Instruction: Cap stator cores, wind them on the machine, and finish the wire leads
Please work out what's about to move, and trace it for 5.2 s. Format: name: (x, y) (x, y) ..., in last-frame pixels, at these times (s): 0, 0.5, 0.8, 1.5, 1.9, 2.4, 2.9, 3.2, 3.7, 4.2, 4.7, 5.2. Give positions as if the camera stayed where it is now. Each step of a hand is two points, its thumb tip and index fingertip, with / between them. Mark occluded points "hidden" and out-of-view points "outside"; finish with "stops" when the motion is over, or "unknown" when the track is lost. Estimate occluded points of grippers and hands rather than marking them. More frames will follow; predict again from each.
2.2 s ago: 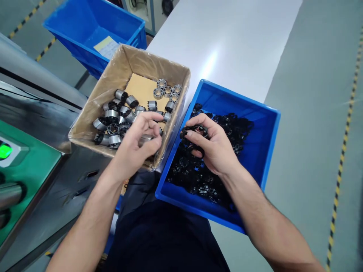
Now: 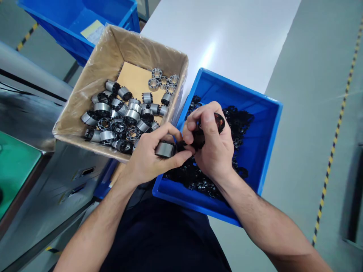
silver stator cores: (165, 149) (149, 142) (160, 132) (162, 134) (148, 130) hidden hidden hidden hidden hidden hidden hidden
handful of black plastic caps: (205, 131) (193, 134) (198, 129) (189, 142) (193, 136) (194, 108) (195, 108) (187, 128) (195, 141) (193, 146) (194, 147) (196, 149)
pair of silver stator cores: (155, 79) (155, 79) (155, 79) (155, 79) (155, 79) (148, 71) (139, 53) (146, 119) (157, 136) (154, 137) (158, 141) (168, 152)
left hand: (192, 154)/(178, 146) (177, 134)/(161, 140) (160, 113)/(168, 118) (163, 123)/(176, 119) (166, 128)/(162, 116) (152, 86)/(147, 67) (152, 70)/(148, 64) (135, 86)/(146, 107) (154, 108)/(169, 118) (150, 111)/(165, 132) (156, 117)/(173, 123) (197, 167)/(176, 160)
right hand: (203, 100)/(195, 119) (160, 143)/(173, 127) (166, 125)/(175, 123) (174, 131)/(162, 131) (172, 127)/(163, 123) (185, 107)/(185, 98) (188, 123)/(182, 93) (179, 148)/(176, 119) (159, 146)/(163, 127) (157, 151)/(157, 136) (156, 159)/(160, 141) (203, 139)/(168, 131)

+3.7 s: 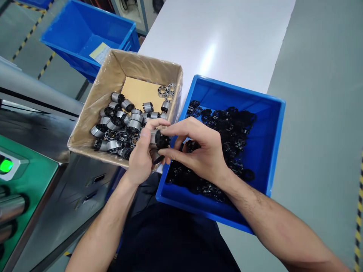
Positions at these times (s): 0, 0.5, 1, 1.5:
handful of black plastic caps: (190, 147) (187, 152) (187, 153) (187, 155)
pair of silver stator cores: (155, 144) (152, 145) (156, 148) (167, 158)
left hand: (149, 120)/(166, 126) (146, 123)/(163, 139) (151, 127)/(170, 130) (195, 172)/(175, 165)
right hand: (157, 153)/(159, 136) (155, 158)/(153, 144) (155, 165)/(157, 149) (190, 146)/(163, 139)

